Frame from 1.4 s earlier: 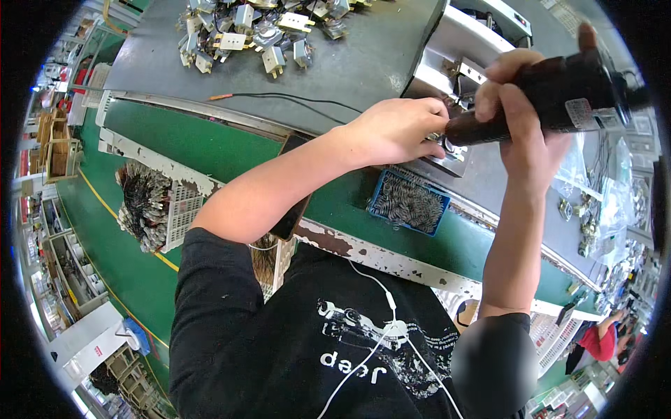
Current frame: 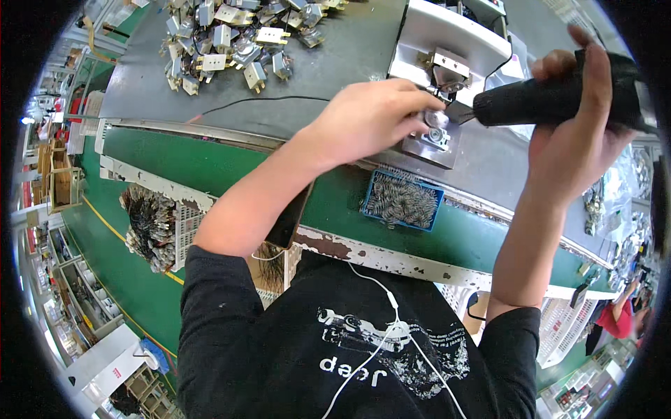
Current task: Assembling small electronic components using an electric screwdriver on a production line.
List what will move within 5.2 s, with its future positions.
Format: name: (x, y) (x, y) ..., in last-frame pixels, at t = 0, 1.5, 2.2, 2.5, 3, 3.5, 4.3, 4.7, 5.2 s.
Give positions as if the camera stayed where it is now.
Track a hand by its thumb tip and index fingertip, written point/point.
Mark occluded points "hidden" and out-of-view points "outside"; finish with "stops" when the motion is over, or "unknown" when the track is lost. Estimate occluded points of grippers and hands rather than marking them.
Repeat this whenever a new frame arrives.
black electric screwdriver: (556, 96) (508, 38) (508, 38) (508, 38) (508, 38) (508, 38) (563, 74) (569, 105) (543, 93)
metal thermostat with capillary wire: (435, 126) (418, 137) (425, 140) (425, 140) (419, 141) (435, 139) stops
left hand: (422, 129)/(439, 107) (395, 150)/(413, 126) (402, 151)/(420, 128) (407, 150)/(423, 127) (399, 154)/(416, 129) (414, 153)/(426, 131) (429, 149)/(436, 129) (430, 148)/(434, 130) (428, 151)/(429, 131)
right hand: (602, 83)/(593, 54) (436, 201)/(427, 182) (548, 173)/(552, 168) (468, 152)/(467, 143) (443, 132)/(445, 131) (572, 66)/(598, 41) (583, 72)/(565, 27) (549, 60)/(561, 30) (520, 58)/(562, 27)

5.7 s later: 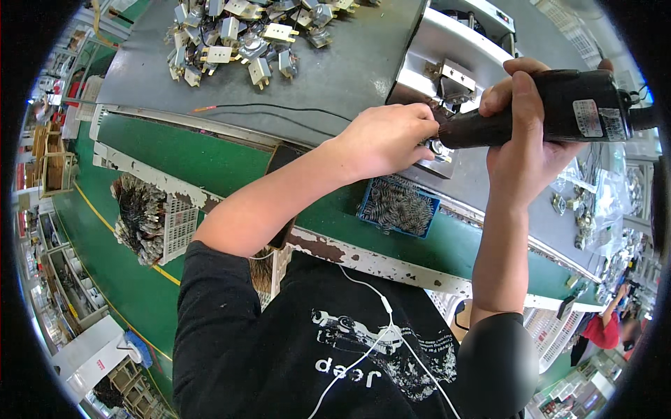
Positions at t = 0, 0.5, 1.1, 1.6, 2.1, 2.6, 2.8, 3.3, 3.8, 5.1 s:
black electric screwdriver: (545, 110) (545, 120) (540, 124) (542, 125) (538, 121) (535, 106) (532, 103) (530, 103) (525, 96) (560, 81)
left hand: (428, 157)/(423, 139) (432, 156)/(427, 140) (432, 157)/(431, 136) (433, 158)/(428, 141) (432, 157)/(424, 141) (431, 157)/(429, 136) (431, 156)/(428, 138) (429, 156)/(431, 133) (429, 155)/(429, 134) (428, 157)/(437, 139)
right hand: (512, 77)/(585, 57) (514, 79)/(560, 69) (525, 90)/(601, 80) (541, 97)/(603, 80) (526, 85)/(599, 75) (516, 90)/(540, 42) (505, 86)/(514, 60) (495, 71)/(564, 35) (475, 71)/(547, 27) (550, 41)/(548, 19)

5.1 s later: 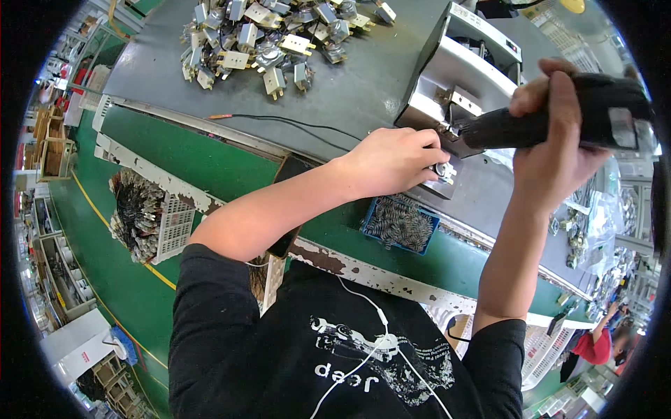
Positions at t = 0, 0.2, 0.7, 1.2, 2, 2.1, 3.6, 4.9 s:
black electric screwdriver: (561, 115) (565, 109) (550, 91) (554, 101) (563, 167) (561, 167) (542, 143) hidden
left hand: (430, 177)/(440, 160) (430, 178)/(439, 163) (430, 178)/(439, 162) (431, 177)/(440, 160) (433, 179)/(441, 161) (433, 178)/(440, 160) (432, 178)/(442, 159) (184, 226)/(171, 220)
right hand: (555, 79)/(556, 56) (562, 74)/(562, 58) (530, 58)/(553, 45) (537, 61)/(597, 54) (570, 134)/(562, 116) (568, 138)/(561, 121) (507, 116)/(576, 90) unknown

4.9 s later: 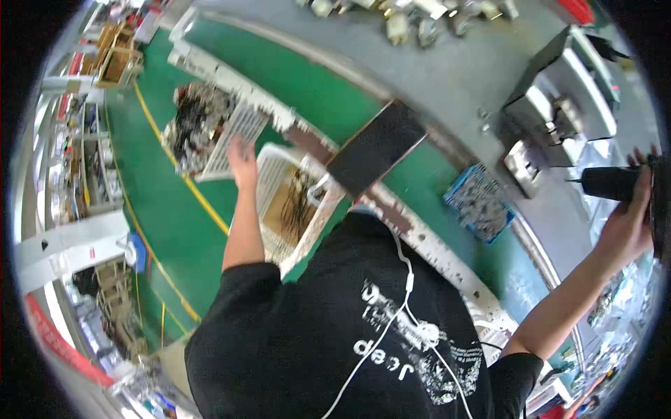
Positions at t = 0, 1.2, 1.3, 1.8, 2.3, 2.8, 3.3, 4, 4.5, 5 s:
black electric screwdriver: hidden (643, 156) (643, 156) (643, 156) (643, 156) (643, 156) (643, 156) (643, 156) (637, 197) (629, 208)
metal thermostat body: hidden (517, 124) (522, 132) (623, 261) (585, 212) (567, 195) (543, 165) (545, 170) stops
round metal cap with capillary wire: hidden (498, 121) (505, 127) (625, 256) (575, 212) (555, 197) (533, 166) (531, 171) stops
left hand: (250, 144)/(237, 135) (476, 126)/(495, 95) (469, 96)/(494, 67) (497, 84)/(510, 75) (493, 169)/(522, 153) (465, 128)/(486, 128) (496, 140)/(493, 128) (517, 176)/(532, 169) stops

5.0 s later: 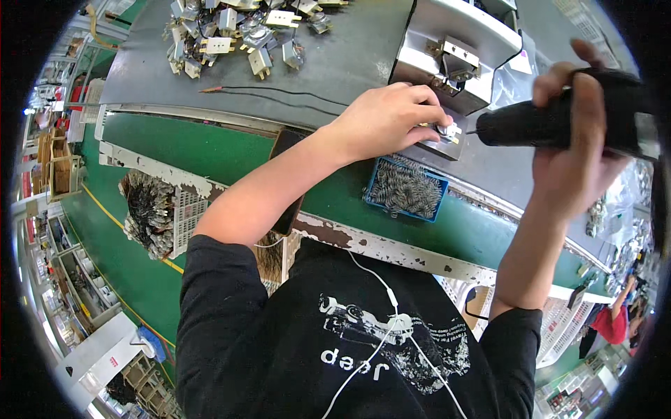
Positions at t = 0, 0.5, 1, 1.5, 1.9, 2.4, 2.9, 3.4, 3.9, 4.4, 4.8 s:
black electric screwdriver: (571, 117) (554, 107) (554, 99) (583, 136) (594, 152) (543, 82) (513, 52) (521, 59) (507, 56) (523, 66) (580, 74)
round metal cap with capillary wire: (445, 130) (442, 131) (444, 131) (443, 129) (442, 126) (440, 128) (436, 125) (438, 127) (436, 128) (437, 128) (434, 104)
left hand: (435, 139)/(443, 125) (432, 138)/(442, 126) (429, 135)/(442, 127) (451, 126)/(454, 118) (465, 88)/(472, 72) (434, 140)/(433, 119) (435, 138)/(436, 117) (434, 138)/(435, 115) (433, 139)/(432, 116) (431, 139)/(427, 115) (419, 116)/(432, 94)
right hand: (580, 86)/(576, 42) (524, 75)/(583, 45) (517, 79)/(538, 35) (619, 115)/(588, 54) unknown

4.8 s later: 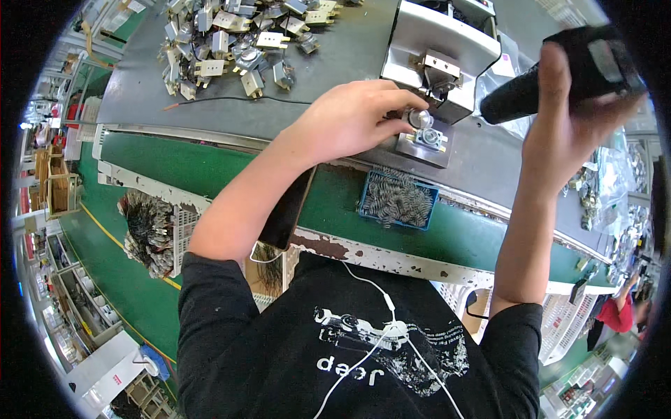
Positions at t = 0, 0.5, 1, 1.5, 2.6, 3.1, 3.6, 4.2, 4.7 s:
black electric screwdriver: (561, 75) (495, 35) stops
round metal cap with capillary wire: (420, 118) (403, 128) (401, 129) (404, 129) (404, 136) (382, 130) (383, 126) (585, 161) (593, 219)
left hand: (407, 131)/(419, 108) (391, 140)/(403, 118) (390, 141)/(401, 117) (390, 144)/(404, 117) (386, 151)/(401, 125) (367, 136)/(377, 120) (365, 127)/(377, 111) (356, 137)/(384, 109) (367, 141)/(401, 130)
right hand: (552, 61)/(612, 67) (443, 156)/(442, 140) (410, 208)/(408, 199) (422, 191)/(420, 181) (496, 161)/(499, 151) (558, 155)/(562, 144) (395, 139)/(392, 119) (581, 164)/(582, 152) (600, 215)/(603, 215)

